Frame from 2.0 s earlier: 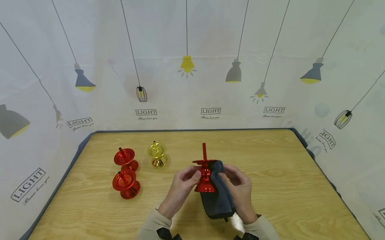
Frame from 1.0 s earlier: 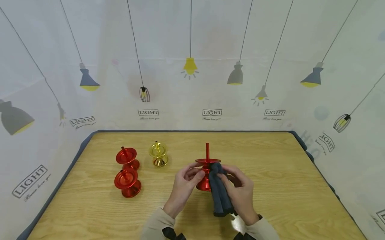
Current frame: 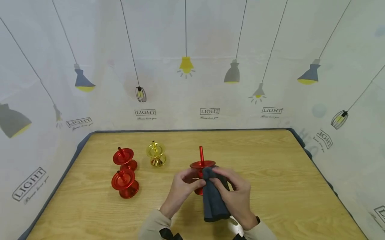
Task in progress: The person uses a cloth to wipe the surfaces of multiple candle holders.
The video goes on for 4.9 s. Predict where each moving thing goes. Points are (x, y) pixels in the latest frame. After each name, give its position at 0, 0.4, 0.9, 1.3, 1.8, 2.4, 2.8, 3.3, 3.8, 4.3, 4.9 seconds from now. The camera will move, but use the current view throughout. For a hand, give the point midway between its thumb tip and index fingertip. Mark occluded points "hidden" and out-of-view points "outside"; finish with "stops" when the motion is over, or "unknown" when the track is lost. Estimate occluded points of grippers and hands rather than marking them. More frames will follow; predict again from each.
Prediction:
red metal candle holder: (202, 176) (203, 178) (204, 176) (205, 179) (209, 174) (207, 176) (206, 180) (205, 163) (212, 148) (211, 145) (210, 145)
dark blue-grey cloth: (214, 195) (220, 194) (216, 196) (221, 195) (220, 194) (220, 192) (220, 195) (235, 189) (254, 202) (251, 206) (231, 202)
left hand: (205, 170) (204, 169) (206, 170) (205, 171) (209, 167) (205, 169) (205, 172) (205, 160) (210, 146) (207, 145) (157, 157)
right hand: (213, 172) (217, 170) (216, 172) (218, 170) (219, 171) (218, 170) (218, 172) (242, 169) (260, 181) (255, 184) (234, 179)

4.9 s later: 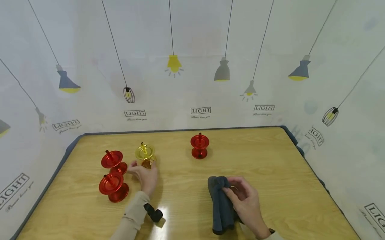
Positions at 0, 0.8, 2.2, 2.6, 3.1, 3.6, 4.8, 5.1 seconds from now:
gold metal candle holder: (146, 156) (199, 170) (200, 199) (199, 186) (196, 196) (196, 186) (198, 187) (199, 195)
dark blue-grey cloth: (221, 203) (224, 191) (220, 210) (216, 201) (216, 209) (212, 201) (215, 202) (217, 207)
left hand: (148, 158) (200, 167) (205, 189) (203, 185) (201, 192) (201, 185) (203, 185) (203, 191)
right hand: (224, 180) (233, 166) (219, 180) (219, 174) (216, 181) (216, 175) (221, 176) (220, 181)

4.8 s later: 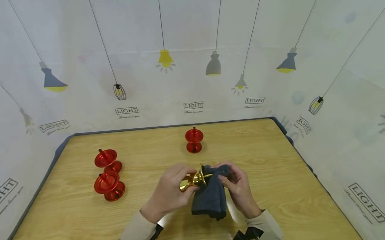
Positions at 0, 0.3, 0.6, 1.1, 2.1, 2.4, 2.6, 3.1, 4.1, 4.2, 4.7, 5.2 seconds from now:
gold metal candle holder: (195, 179) (195, 187) (194, 186) (192, 182) (192, 183) (193, 191) (195, 184) (197, 181) (197, 188) (196, 191) (198, 179) (197, 188)
dark blue-grey cloth: (211, 193) (213, 198) (212, 196) (210, 194) (212, 194) (213, 199) (214, 194) (215, 193) (216, 198) (217, 199) (214, 192) (216, 197)

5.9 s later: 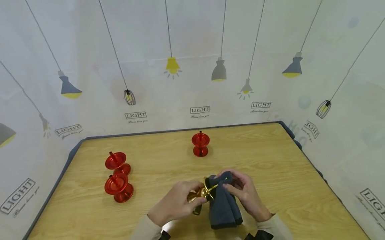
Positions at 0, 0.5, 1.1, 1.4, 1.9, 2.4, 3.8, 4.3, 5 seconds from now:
gold metal candle holder: (203, 194) (194, 179) (200, 186) (199, 186) (203, 185) (204, 185) (198, 182) (202, 183) (199, 181)
dark blue-grey cloth: (224, 202) (224, 188) (215, 192) (215, 194) (218, 191) (219, 190) (214, 189) stops
left hand: (208, 190) (197, 174) (203, 179) (201, 182) (207, 179) (205, 181) (201, 177) (204, 178) (199, 179)
right hand: (220, 175) (229, 167) (213, 174) (214, 172) (216, 172) (215, 169) (210, 167) stops

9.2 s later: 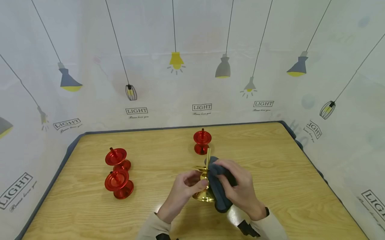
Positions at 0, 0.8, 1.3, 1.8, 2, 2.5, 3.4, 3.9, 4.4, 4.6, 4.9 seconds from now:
left hand: (209, 175) (207, 173) (204, 176) (205, 175) (202, 176) (204, 174) (205, 174) (200, 176) (205, 176) (204, 176) (201, 178)

